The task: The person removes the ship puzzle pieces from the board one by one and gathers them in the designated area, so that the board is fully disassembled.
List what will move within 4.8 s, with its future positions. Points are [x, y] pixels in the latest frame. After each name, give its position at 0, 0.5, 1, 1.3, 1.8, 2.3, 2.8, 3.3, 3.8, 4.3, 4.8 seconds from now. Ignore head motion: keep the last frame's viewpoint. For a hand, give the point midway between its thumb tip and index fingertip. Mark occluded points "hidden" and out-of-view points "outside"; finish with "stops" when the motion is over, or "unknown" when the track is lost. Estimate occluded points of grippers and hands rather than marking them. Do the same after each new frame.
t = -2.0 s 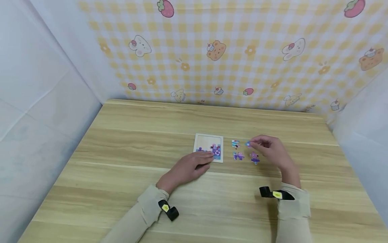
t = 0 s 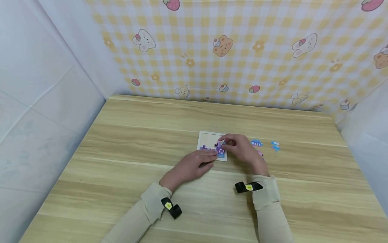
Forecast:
purple ship cabin puzzle piece: [220, 145] [220, 145] [246, 142] [271, 154] [279, 161] stops
right hand: [219, 144] [221, 145] [249, 142] [273, 151] [281, 159] [280, 158] [280, 157] [280, 158] [283, 157] [285, 157] [287, 155]

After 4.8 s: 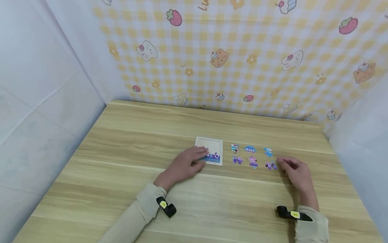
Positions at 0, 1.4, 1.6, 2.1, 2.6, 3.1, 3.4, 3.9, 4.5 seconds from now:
blue and purple corner puzzle piece: hidden [199, 154] [200, 153] [200, 154] [201, 152] [233, 167] [238, 174] stops
left hand: [205, 159] [198, 154] stops
right hand: [278, 160] [197, 156] [197, 155] [198, 153] [199, 149] [232, 166] [238, 174] stops

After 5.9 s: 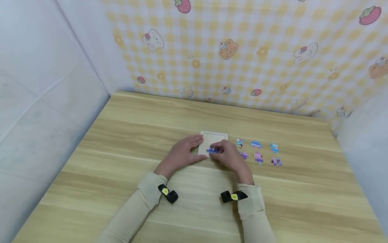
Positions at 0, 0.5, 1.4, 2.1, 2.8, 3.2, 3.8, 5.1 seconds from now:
ship hull edge puzzle piece: [213, 151] [213, 149] [233, 147] [262, 172] [260, 170] [260, 170] [260, 170] [263, 171]
right hand: [207, 151] [208, 151] [232, 145] [263, 171] [261, 169] [261, 169] [261, 168] [219, 151]

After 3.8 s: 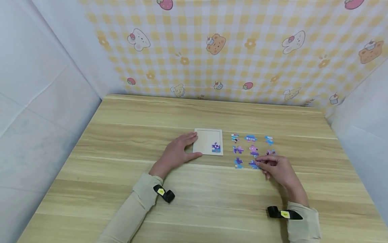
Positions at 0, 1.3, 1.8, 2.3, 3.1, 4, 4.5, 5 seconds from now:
lifebuoy corner puzzle piece: [216, 148] [215, 148] [216, 148] [216, 147] [219, 145] [277, 167] stops
right hand: [256, 162] [213, 148] [212, 149] [212, 149] [219, 144] [279, 166] stops

